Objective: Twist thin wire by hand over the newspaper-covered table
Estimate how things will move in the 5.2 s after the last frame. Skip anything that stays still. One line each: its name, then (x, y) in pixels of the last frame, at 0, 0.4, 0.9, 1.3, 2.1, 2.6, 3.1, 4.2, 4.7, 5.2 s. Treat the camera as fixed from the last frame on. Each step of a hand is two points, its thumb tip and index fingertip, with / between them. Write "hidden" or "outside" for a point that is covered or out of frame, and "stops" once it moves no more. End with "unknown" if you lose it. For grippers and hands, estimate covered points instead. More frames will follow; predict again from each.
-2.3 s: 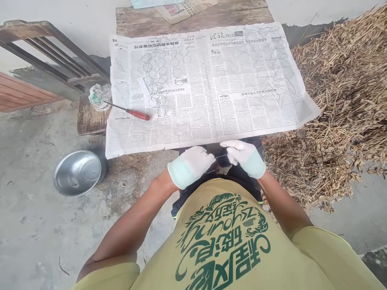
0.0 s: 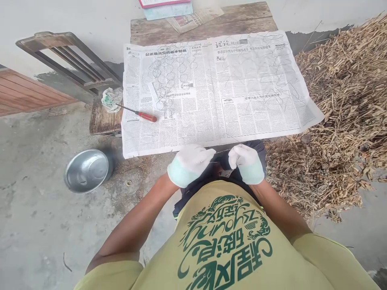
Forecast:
thin metal wire: (222, 151) (217, 151) (220, 151) (219, 150) (221, 154) (224, 157) (221, 156) (219, 159) (222, 155) (219, 154)
left hand: (210, 153)/(210, 158) (210, 153)/(208, 165) (211, 155)/(204, 166) (207, 154)/(203, 165) (207, 157)/(203, 163) (215, 165)/(209, 172) (218, 163)/(208, 168) (215, 162)/(217, 165) (217, 164)/(217, 165) (217, 154)/(217, 159)
right hand: (233, 147)/(230, 155) (226, 147)/(221, 150) (231, 146)/(226, 151) (233, 145)/(227, 150) (233, 145)/(228, 147) (232, 140)/(231, 150) (224, 148)/(221, 154) (223, 156)/(221, 161) stops

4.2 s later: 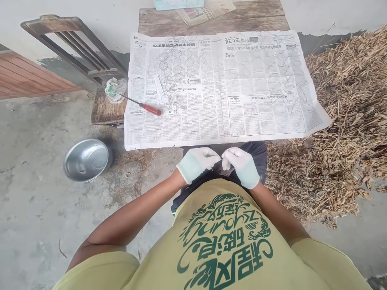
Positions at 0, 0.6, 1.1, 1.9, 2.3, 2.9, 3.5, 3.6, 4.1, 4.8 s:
left hand: (217, 160)/(219, 163) (219, 162)/(218, 163) (220, 153)/(219, 158) (213, 164)/(208, 165) (212, 158)/(213, 149) (211, 149)/(208, 161) (207, 146)/(211, 141) (209, 147)/(212, 143) (218, 158)/(223, 157) (215, 153)/(217, 155)
right hand: (226, 154)/(223, 159) (224, 156)/(222, 161) (225, 153)/(223, 159) (224, 170)/(227, 181) (228, 160)/(228, 167) (220, 171)/(223, 186) (221, 164)/(221, 173) (221, 164)/(221, 172) (220, 166)/(219, 176) (233, 155)/(231, 165)

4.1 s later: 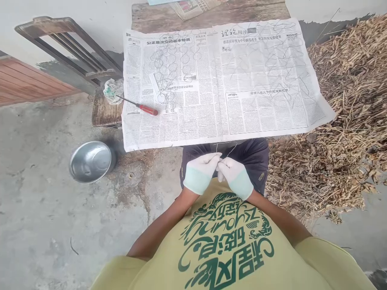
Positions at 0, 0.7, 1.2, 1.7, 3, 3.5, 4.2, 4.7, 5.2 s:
thin metal wire: (220, 155) (223, 158) (226, 153) (249, 115) hidden hidden hidden hidden hidden
thin metal wire loop: hidden hidden hidden hidden hidden (180, 100) (187, 107) (192, 135) (208, 136)
left hand: (217, 157)/(222, 155) (214, 152)/(217, 153) (218, 150)/(219, 155) (216, 137)/(218, 140) (207, 158)/(212, 160) (194, 161)/(200, 161) (188, 155)/(195, 156) (193, 142)/(197, 141) (208, 146)/(212, 144)
right hand: (220, 164)/(219, 175) (233, 153)/(231, 163) (237, 147)/(231, 151) (251, 117)/(257, 128) (213, 103)/(219, 112) (185, 107)/(190, 110) (194, 110)/(199, 116) (198, 135)/(200, 145) (215, 142)/(210, 147)

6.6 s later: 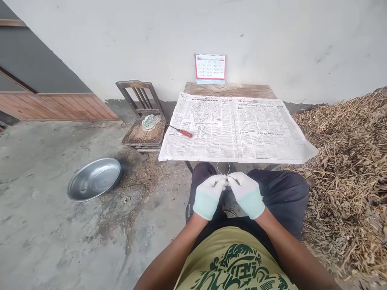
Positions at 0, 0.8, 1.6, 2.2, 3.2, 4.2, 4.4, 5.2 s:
thin metal wire loop: (223, 169) (239, 160) (245, 124) (243, 116) (243, 116) (244, 114) (240, 116) (238, 115)
left hand: (223, 179)/(228, 177) (236, 168)/(241, 167) (243, 130)/(248, 130) (241, 118)/(244, 121) (230, 116)/(232, 121) (239, 116)/(243, 119) (234, 116)/(235, 117) (235, 110)/(235, 117)
right hand: (231, 177)/(225, 179) (245, 165)/(238, 170) (249, 129)/(243, 132) (245, 119)/(239, 124) (257, 117)/(251, 123) (250, 111)/(246, 115) (245, 115)/(241, 118) (242, 114)/(239, 121)

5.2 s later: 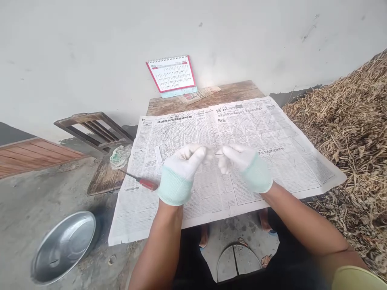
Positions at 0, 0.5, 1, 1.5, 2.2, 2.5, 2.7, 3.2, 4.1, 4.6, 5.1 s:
thin metal wire loop: (213, 152) (220, 156) (221, 154) (226, 155) (228, 153) (229, 152) (232, 154) (227, 154) (228, 154) (228, 148) (224, 151)
left hand: (206, 147)/(209, 155) (222, 154)/(222, 164) (214, 157)/(221, 154) (213, 156)/(218, 153) (212, 156)/(219, 152) (214, 157)/(221, 151) (216, 159)/(224, 152) (214, 155)/(220, 150) (218, 157)/(224, 150) (213, 156)/(219, 151) (211, 157)/(219, 153)
right hand: (220, 149)/(217, 161) (219, 158)/(223, 171) (223, 155)/(229, 169) (229, 150)/(245, 163) (233, 153)/(250, 165) (235, 155)/(253, 163) (237, 154)/(256, 161) (232, 159)/(244, 169) (235, 160)/(239, 168) (241, 149)/(234, 151) unknown

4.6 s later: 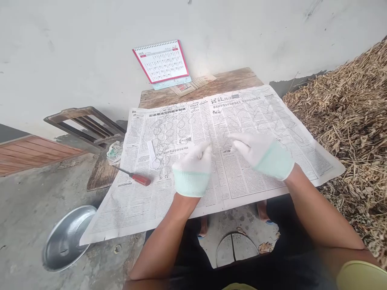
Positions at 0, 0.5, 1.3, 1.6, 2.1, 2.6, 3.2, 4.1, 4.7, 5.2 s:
thin metal wire loop: (221, 141) (218, 144) (211, 154) (211, 152) (211, 152) (218, 150) (224, 148) (224, 148) (226, 151) (227, 154)
left hand: (205, 150)/(213, 144) (203, 150)/(212, 146) (201, 143)/(206, 140) (199, 137)/(202, 140) (197, 137)/(201, 141) (202, 140)/(205, 140) (224, 154)/(220, 157) (216, 155)/(216, 159) (217, 157)/(217, 163) (217, 160)/(215, 164)

